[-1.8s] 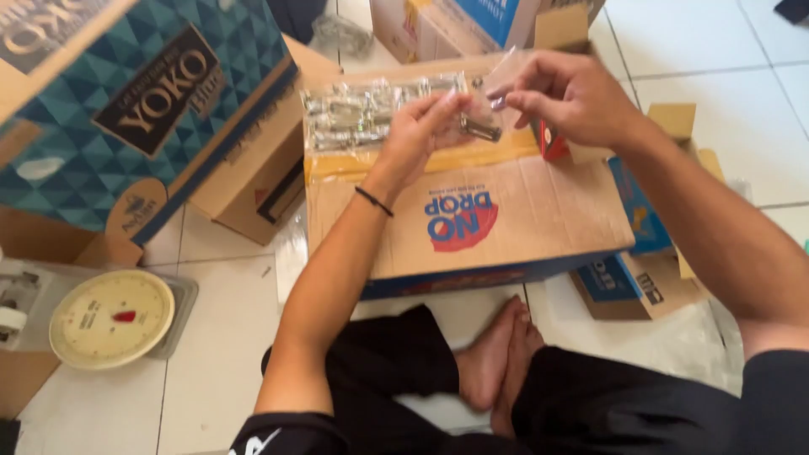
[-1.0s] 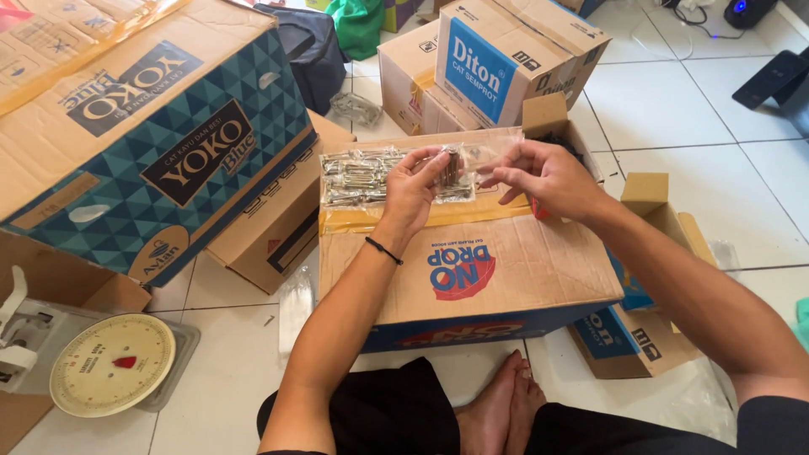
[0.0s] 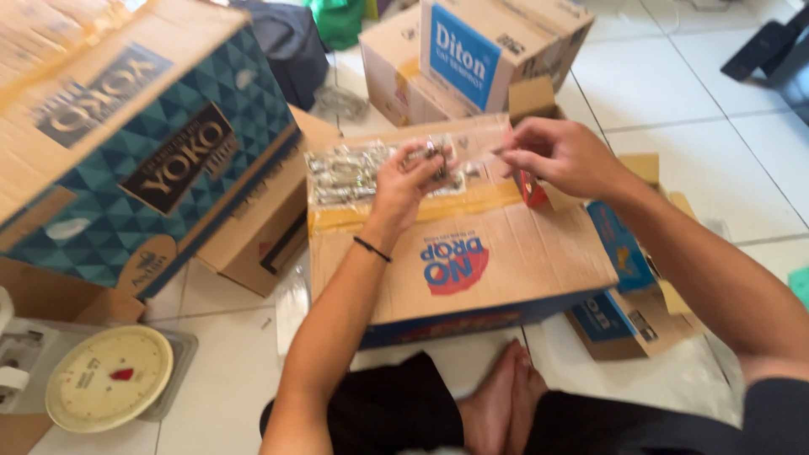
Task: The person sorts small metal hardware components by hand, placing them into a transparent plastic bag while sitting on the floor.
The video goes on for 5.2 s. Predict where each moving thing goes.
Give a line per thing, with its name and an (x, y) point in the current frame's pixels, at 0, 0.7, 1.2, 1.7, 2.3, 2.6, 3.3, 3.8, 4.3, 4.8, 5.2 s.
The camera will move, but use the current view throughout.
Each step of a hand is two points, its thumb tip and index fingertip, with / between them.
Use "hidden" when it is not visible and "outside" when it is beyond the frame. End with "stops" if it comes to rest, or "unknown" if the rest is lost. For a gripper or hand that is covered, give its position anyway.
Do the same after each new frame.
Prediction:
clear plastic bag of screws: (458, 159) (443, 157) (435, 153) (443, 154) (445, 154) (450, 153) (461, 155) stops
long metal screw: hidden hidden hidden (645, 198) (565, 131) (533, 125) (499, 158) (532, 130) (538, 118) (520, 126) (493, 153)
left hand: (440, 161)/(428, 145) (432, 155)/(426, 147) (422, 152)/(412, 142) (427, 153)/(425, 145) (433, 155)/(433, 143) (438, 155)/(439, 144) (444, 157)/(442, 143) (443, 156)/(442, 145) (438, 151)/(445, 145) stops
right hand: (503, 157)/(505, 153) (632, 249)/(613, 231) (615, 252)/(620, 251) (656, 192)/(649, 197) (578, 128)/(565, 105) (550, 132)/(552, 113) (512, 153)/(512, 136) (552, 123)/(557, 110) (560, 113)/(566, 101) (538, 120)/(542, 108) (516, 137)/(517, 128)

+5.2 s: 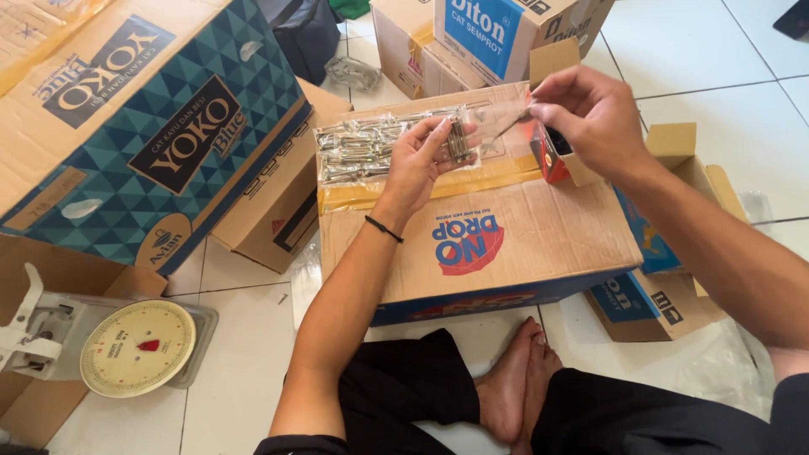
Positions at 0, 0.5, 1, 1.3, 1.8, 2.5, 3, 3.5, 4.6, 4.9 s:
clear plastic bag of screws: (473, 134) (471, 135) (480, 135) (485, 138) (475, 126) (472, 128) (473, 121) (479, 127) stops
long metal screw: (508, 126) (490, 142) (482, 142) (483, 143) (484, 145) (486, 138) (489, 133) hidden hidden hidden
left hand: (447, 126)/(456, 126) (446, 123)/(454, 125) (464, 136)/(467, 130) (481, 162)/(470, 136) (472, 139)/(457, 122) (482, 149)/(465, 124) (486, 150)/(474, 128) (492, 154)/(483, 123) (476, 131)/(478, 122) (476, 140)/(473, 121)
right hand: (533, 108)/(535, 99) (515, 139)/(515, 104) (510, 123)/(523, 117) (520, 119)/(529, 113) (511, 141)/(523, 105) (498, 146)/(497, 130) (502, 110)/(507, 106) (500, 140)/(487, 120) (504, 139)/(487, 132) (510, 138)/(499, 134)

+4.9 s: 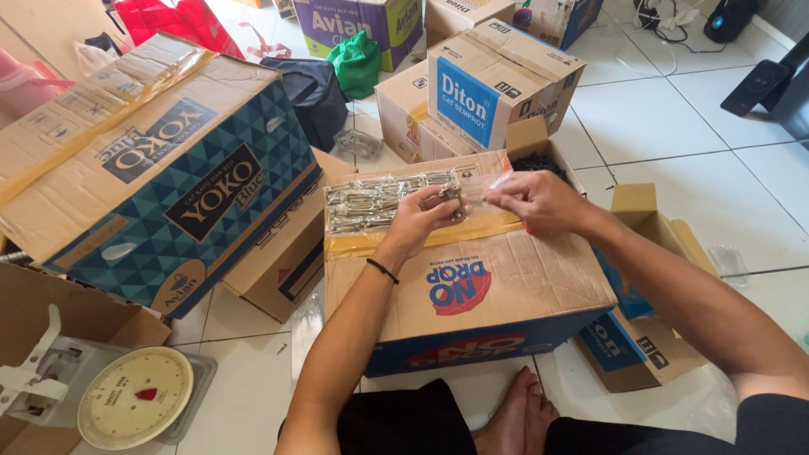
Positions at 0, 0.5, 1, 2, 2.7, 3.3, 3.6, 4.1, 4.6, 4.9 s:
clear plastic bag of screws: (470, 195) (462, 194) (460, 201) (454, 200) (447, 194) (453, 190) (462, 196) (467, 200) (467, 206) (469, 207)
long metal screw: hidden hidden hidden hidden (645, 269) (606, 226) (580, 197) (505, 203) hidden hidden
left hand: (463, 204)/(460, 188) (459, 203)/(452, 192) (449, 203)/(448, 207) (440, 199)/(447, 192) (443, 204)/(443, 191) (448, 202)/(447, 188) (457, 210)/(459, 195) (464, 212)/(461, 195) stops
right hand: (491, 202)/(483, 199) (490, 194)/(486, 195) (658, 232)/(659, 251) (628, 274)/(635, 282) (643, 276)/(647, 273) (660, 232)/(662, 225) (586, 179)/(591, 180) (520, 196)/(513, 187) (492, 222)/(468, 197) (494, 237)/(468, 200)

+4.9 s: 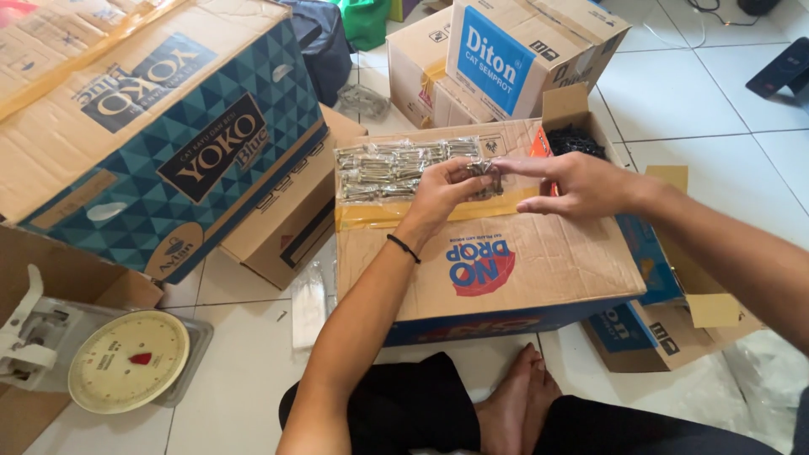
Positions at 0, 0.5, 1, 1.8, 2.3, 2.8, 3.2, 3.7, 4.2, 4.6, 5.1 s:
clear plastic bag of screws: (496, 172) (496, 170) (495, 176) (499, 181) (493, 181) (496, 180) (503, 173) (474, 175) (471, 165) (479, 161) (487, 160)
left hand: (494, 181)/(489, 161) (489, 181)/(484, 161) (490, 185)/(486, 166) (493, 187)/(493, 171) (487, 185)/(490, 175) (489, 189)/(487, 168) (488, 185)/(482, 169) (468, 182)/(457, 170) (462, 168)/(455, 156) (471, 163)/(467, 154) (474, 159)/(478, 150)
right hand: (522, 205)/(495, 164) (505, 181)/(496, 161) (521, 192)/(502, 170) (526, 212)/(500, 178) (518, 222)/(493, 186) (523, 205)/(496, 178) (548, 172)/(527, 173) (704, 216)/(685, 225) (631, 209)/(628, 213) (632, 250)/(638, 250) (651, 238)/(656, 248)

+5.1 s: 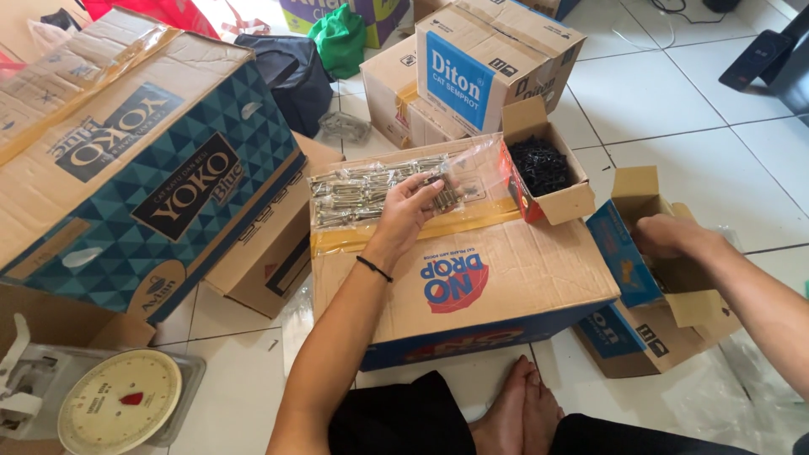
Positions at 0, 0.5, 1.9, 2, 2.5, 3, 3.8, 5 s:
long metal screw: hidden hidden (539, 177) (521, 195) (440, 273) (456, 235) (484, 168) hidden
left hand: (441, 185)/(447, 176) (438, 184)/(443, 177) (428, 180)/(447, 185) (425, 179)/(447, 185) (421, 172)/(431, 176) (421, 177)/(439, 182) (421, 173)/(438, 179) (454, 201)/(441, 179)
right hand: (633, 245)/(641, 254) (630, 243)/(637, 256) (559, 155)/(556, 156) (572, 139)/(570, 139) (441, 283)/(437, 266) (470, 192)/(457, 186) (496, 147)/(492, 148) (469, 197)/(454, 189)

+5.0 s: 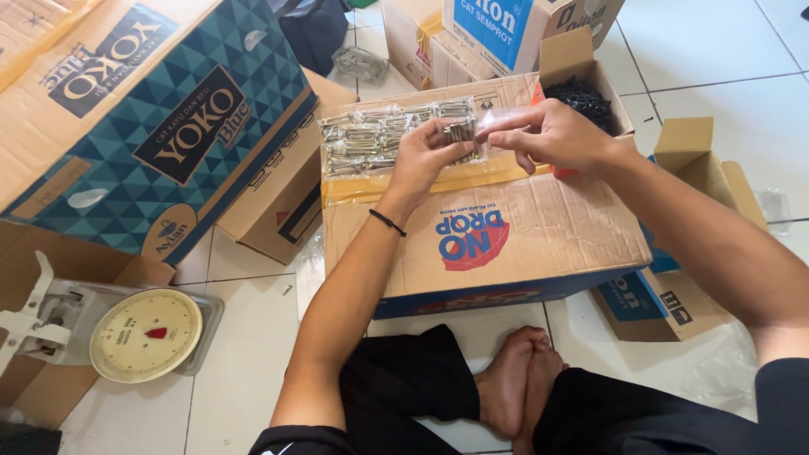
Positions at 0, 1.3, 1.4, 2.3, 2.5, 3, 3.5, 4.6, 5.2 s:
long metal screw: hidden hidden hidden (476, 121) (476, 120) (486, 128) (496, 136) (492, 134) hidden
left hand: (476, 146)/(464, 121) (474, 139)/(471, 120) (476, 138)/(471, 120) (466, 125)/(473, 114) (466, 129)/(474, 118) (472, 132)/(475, 120) (468, 132)/(472, 124) (474, 133)/(466, 116) (480, 140)/(473, 122)
right hand: (494, 141)/(477, 133) (503, 129)/(484, 121) (501, 132)/(480, 123) (505, 105)/(493, 112) (501, 109)/(486, 115) (496, 130)/(489, 117) (513, 130)/(509, 118) (506, 123)/(496, 111) (511, 126)/(507, 117)

